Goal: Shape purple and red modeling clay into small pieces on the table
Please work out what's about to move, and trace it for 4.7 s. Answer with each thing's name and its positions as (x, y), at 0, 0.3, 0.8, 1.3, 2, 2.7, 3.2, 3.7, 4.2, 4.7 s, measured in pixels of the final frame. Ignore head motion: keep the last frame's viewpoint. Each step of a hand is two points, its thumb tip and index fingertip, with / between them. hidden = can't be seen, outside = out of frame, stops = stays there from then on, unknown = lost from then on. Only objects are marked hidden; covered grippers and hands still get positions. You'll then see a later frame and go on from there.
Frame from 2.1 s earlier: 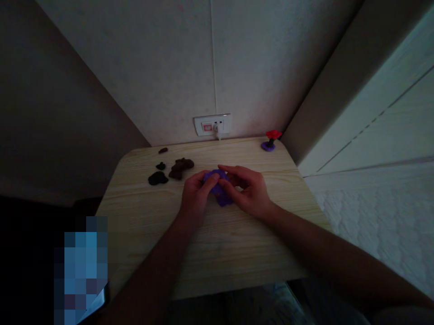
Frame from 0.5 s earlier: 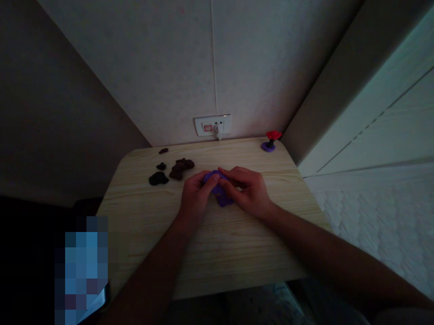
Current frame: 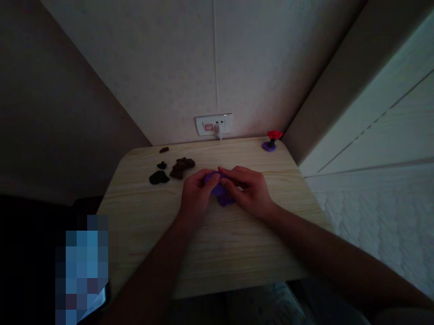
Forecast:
purple clay disc: (215, 181) (214, 183) (215, 183) (216, 184) (219, 180) (223, 187) (221, 188) (221, 186) (223, 182) (224, 182)

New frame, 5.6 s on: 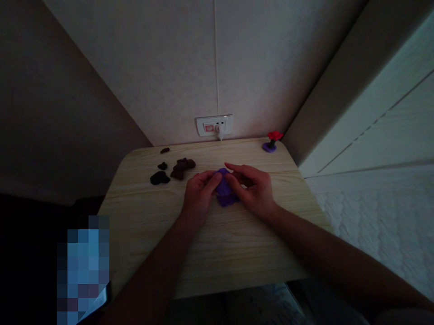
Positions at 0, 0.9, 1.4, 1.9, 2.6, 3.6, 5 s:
right hand: (226, 178)/(221, 167) (223, 182)/(218, 177) (224, 178)/(221, 174) (225, 178)/(222, 173) (225, 180)/(218, 176) stops

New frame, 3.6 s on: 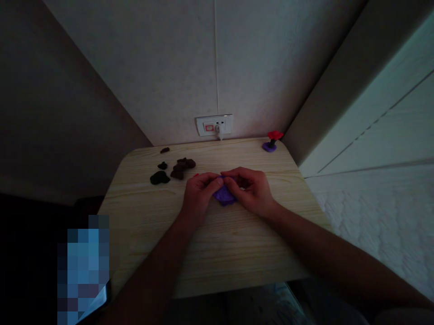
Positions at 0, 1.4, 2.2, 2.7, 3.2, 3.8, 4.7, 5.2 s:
left hand: (224, 179)/(224, 181) (225, 180)/(226, 178) (227, 179)/(228, 178) (227, 182)/(229, 182) (227, 180)/(228, 183) (225, 179)/(223, 180) (223, 183)/(229, 183) (223, 176)/(214, 174)
right hand: (224, 181)/(219, 177) (225, 181)/(219, 175) (227, 179)/(221, 172) (227, 180)/(220, 177) (226, 180)/(220, 180) (225, 181)/(223, 181) (223, 185)/(226, 184) (223, 182)/(220, 179)

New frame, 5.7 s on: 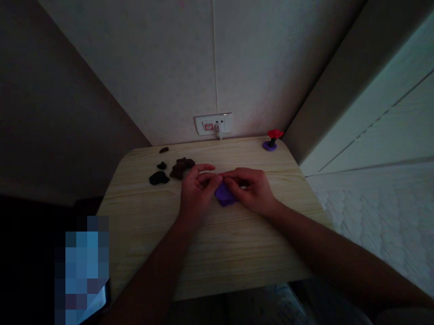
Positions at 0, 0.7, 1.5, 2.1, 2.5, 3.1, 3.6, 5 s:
purple clay disc: (224, 189) (226, 188) (225, 186) (231, 168) (230, 172) (223, 169) stops
red clay lump: (197, 176) (197, 176) (197, 176) (197, 176) (200, 178) (203, 175) (219, 175) (222, 179)
left hand: (224, 176)/(214, 169) (226, 179)/(225, 177) (223, 173)/(213, 168) (194, 169)/(194, 167) (205, 180)/(205, 173) (203, 177)/(210, 174) (223, 175)/(222, 171) (225, 175)/(224, 175)
right hand: (225, 180)/(217, 178) (226, 180)/(218, 175) (223, 178)/(218, 175) (232, 162)/(235, 161) (233, 165)/(233, 157) (231, 167)/(228, 160) (220, 184)/(216, 174) (223, 171)/(225, 177)

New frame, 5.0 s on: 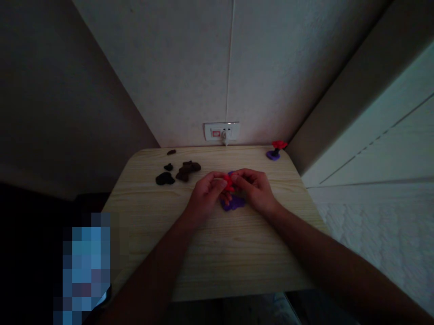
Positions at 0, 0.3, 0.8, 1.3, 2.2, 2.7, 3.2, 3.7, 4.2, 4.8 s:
left hand: (231, 180)/(229, 180) (227, 177)/(224, 177) (225, 177)/(225, 177) (227, 180)/(227, 175) (230, 184)/(227, 174) (226, 183)/(225, 175) (229, 185)/(226, 179) (224, 178)/(220, 174) (225, 179)/(223, 174) (229, 183)/(224, 181)
right hand: (230, 176)/(230, 182) (225, 184)/(227, 179) (223, 188)/(226, 180) (223, 190)/(228, 183) (227, 184)/(229, 176) (224, 189)/(229, 179) (227, 186)/(231, 181) (226, 184)/(228, 173) (226, 186)/(223, 168) (223, 192)/(230, 183)

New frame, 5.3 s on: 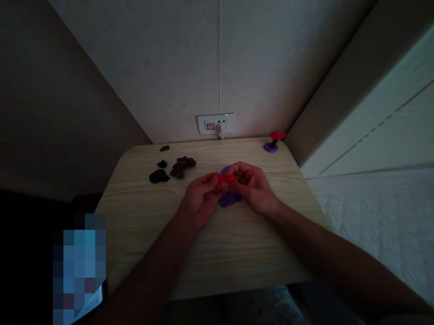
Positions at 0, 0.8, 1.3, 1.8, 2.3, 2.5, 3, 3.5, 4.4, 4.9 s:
left hand: (222, 176)/(221, 178) (219, 173)/(219, 168) (224, 175)/(222, 168) (219, 171)/(218, 176) (216, 171)/(213, 175) (217, 172)/(216, 176) (227, 176)/(223, 172) (225, 176)/(220, 169) (219, 173)/(220, 171) (225, 174)/(223, 170)
right hand: (221, 187)/(228, 178) (229, 183)/(222, 183) (222, 176)/(222, 173) (218, 177)/(221, 176) (222, 183)/(216, 173) (220, 184)/(218, 172) (219, 185)/(222, 176) (220, 185)/(222, 172) (220, 182)/(220, 173) (219, 186)/(223, 178)

